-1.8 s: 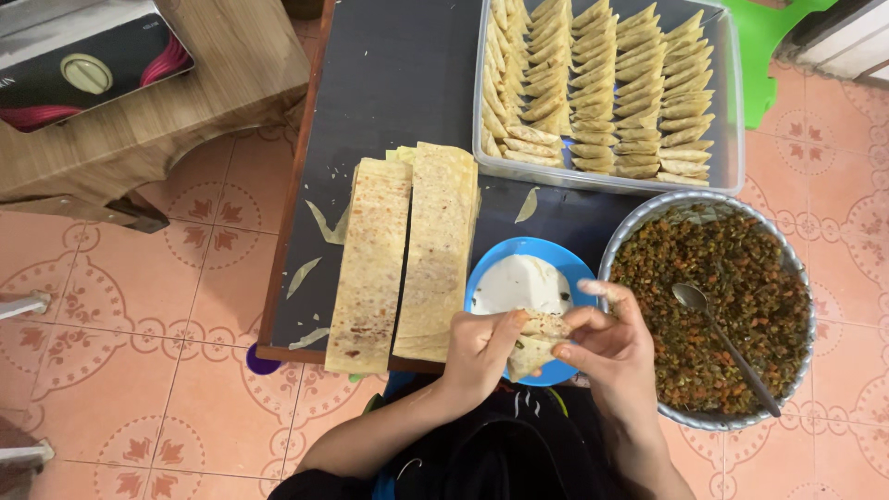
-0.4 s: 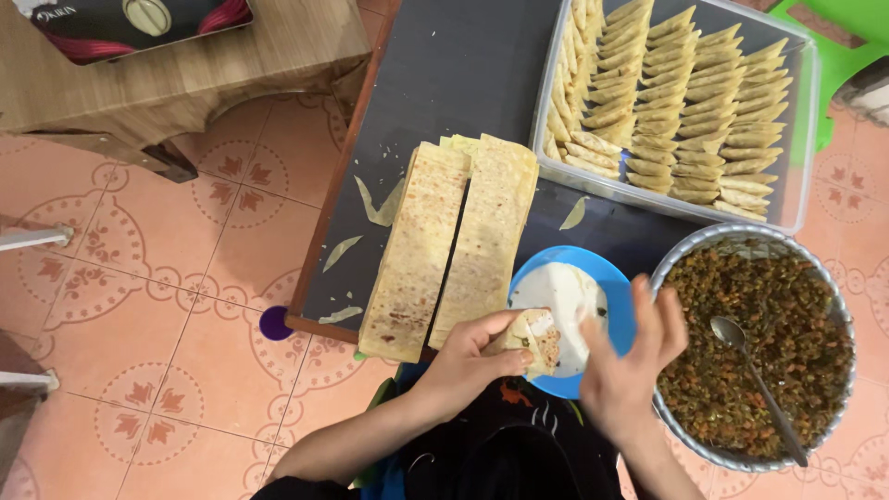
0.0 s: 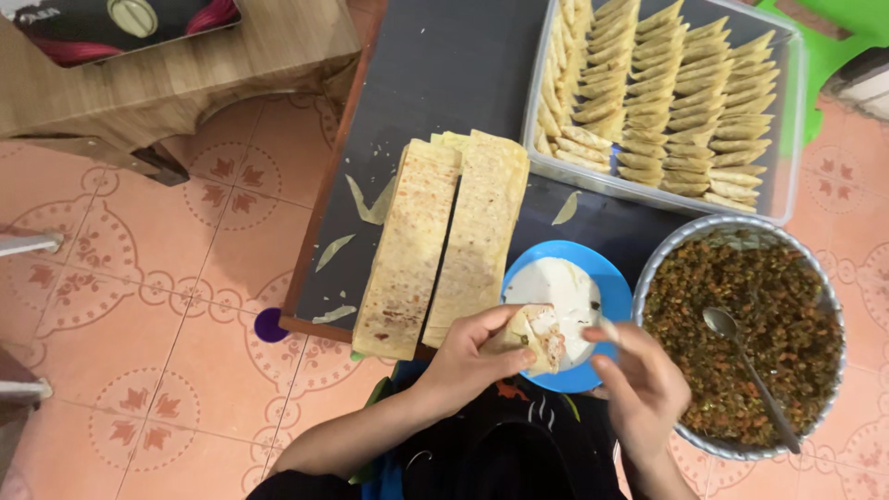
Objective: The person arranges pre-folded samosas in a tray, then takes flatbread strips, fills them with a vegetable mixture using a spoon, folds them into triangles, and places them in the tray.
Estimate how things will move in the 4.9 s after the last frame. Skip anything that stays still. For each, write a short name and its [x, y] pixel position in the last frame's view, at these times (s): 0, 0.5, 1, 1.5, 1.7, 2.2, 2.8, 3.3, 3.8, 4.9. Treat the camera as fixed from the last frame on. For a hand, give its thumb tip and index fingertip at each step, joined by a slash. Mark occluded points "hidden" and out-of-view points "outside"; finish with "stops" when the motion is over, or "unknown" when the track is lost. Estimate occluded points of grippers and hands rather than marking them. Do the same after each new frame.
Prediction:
folded triangular samosa: [535, 337] [533, 341] [544, 365] [615, 111] [586, 119] hidden hidden hidden hidden hidden
flatbread strip wrapper: [478, 239] [478, 239] [478, 239] [478, 239] [478, 239] [478, 239] [470, 240] [461, 232] [601, 43] [599, 339]
left hand: [530, 353]/[543, 319] [528, 347]/[531, 280] [544, 356]/[518, 257] [453, 375]/[464, 336] [442, 366]/[448, 340] [434, 358]/[434, 336] [446, 371]/[441, 354] [472, 362]/[449, 322] [476, 368]/[450, 319] [561, 334]/[577, 309]
right hand: [598, 355]/[603, 334] [546, 357]/[587, 345] [571, 357]/[587, 294] [629, 120]/[655, 99] [591, 140]/[601, 113] [473, 341]/[473, 314] [477, 317]/[473, 304] [471, 302]/[452, 254] [659, 10]/outside [662, 312]/[701, 248]

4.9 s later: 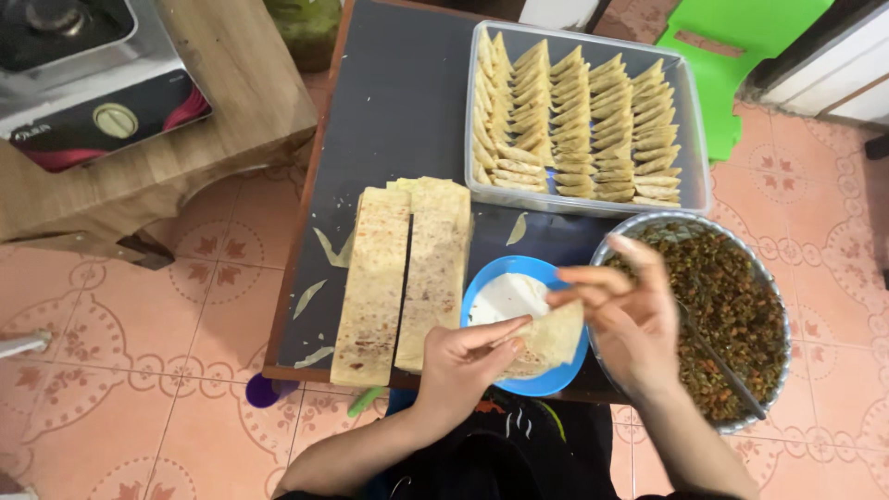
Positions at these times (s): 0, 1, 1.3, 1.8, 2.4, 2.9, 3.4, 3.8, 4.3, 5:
flatbread strip wrapper: [545, 340] [607, 355] [598, 323] [622, 343] [618, 366] [591, 311] [599, 313] [637, 326] [693, 347] [723, 361]
metal spoon: [710, 353] [710, 353] [710, 353] [710, 353] [710, 357] [698, 355] [689, 371] [730, 377] [768, 399] [698, 346]
left hand: [514, 343]/[525, 317] [574, 344]/[593, 297] [570, 302]/[602, 298] [604, 315]/[630, 315] [580, 390]/[601, 341] [556, 335]/[558, 291] [571, 332]/[572, 290] [625, 345]/[626, 312] [654, 351]/[664, 326] [662, 385]/[672, 352]
right hand: [593, 305]/[613, 242] [620, 350]/[665, 304] [645, 339]/[692, 308] [637, 350]/[689, 318] [744, 390]/[751, 368] [710, 357]/[701, 350] [704, 372]/[721, 359] [769, 391]/[794, 380] [814, 432]/[837, 439] [756, 414]/[785, 379]

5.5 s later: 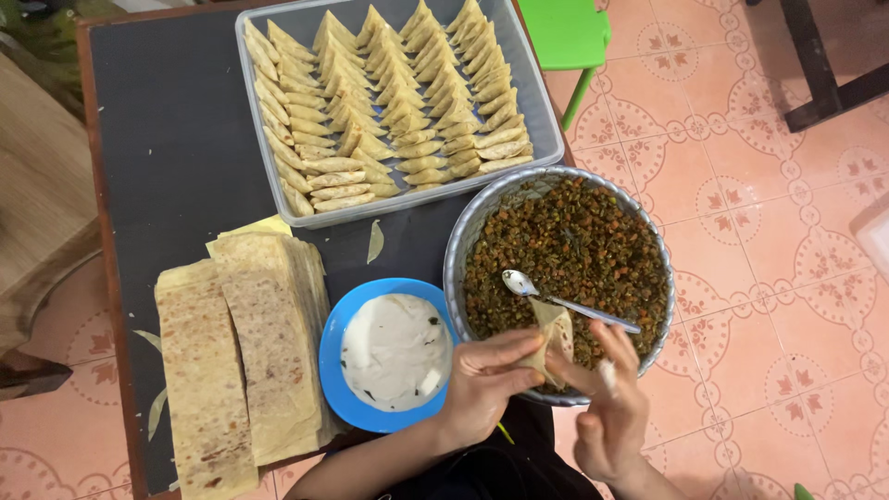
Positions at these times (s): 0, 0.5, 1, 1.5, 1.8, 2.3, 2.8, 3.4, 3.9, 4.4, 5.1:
flatbread strip wrapper: [549, 340] [542, 331] [535, 356] [557, 353] [379, 331] [365, 371] [392, 371] [414, 389] [401, 365] [409, 392] [373, 373]
left hand: [537, 374]/[537, 337] [532, 342]/[539, 304] [531, 334]/[542, 291] [519, 362]/[527, 363] [373, 349]/[405, 362] [346, 389]/[367, 368] [367, 390]/[382, 337] [392, 360]/[423, 365] [402, 379]/[400, 326] [408, 394]/[417, 329] [379, 408]/[313, 342]
right hand: [588, 411]/[603, 352] [564, 394]/[584, 347] [556, 378]/[601, 349] [566, 370]/[644, 357] [487, 374]/[442, 364] [437, 354]/[399, 361] [412, 383]/[443, 311] [435, 373]/[456, 308] [450, 354]/[415, 350] [483, 362]/[478, 368] [415, 345]/[396, 309]

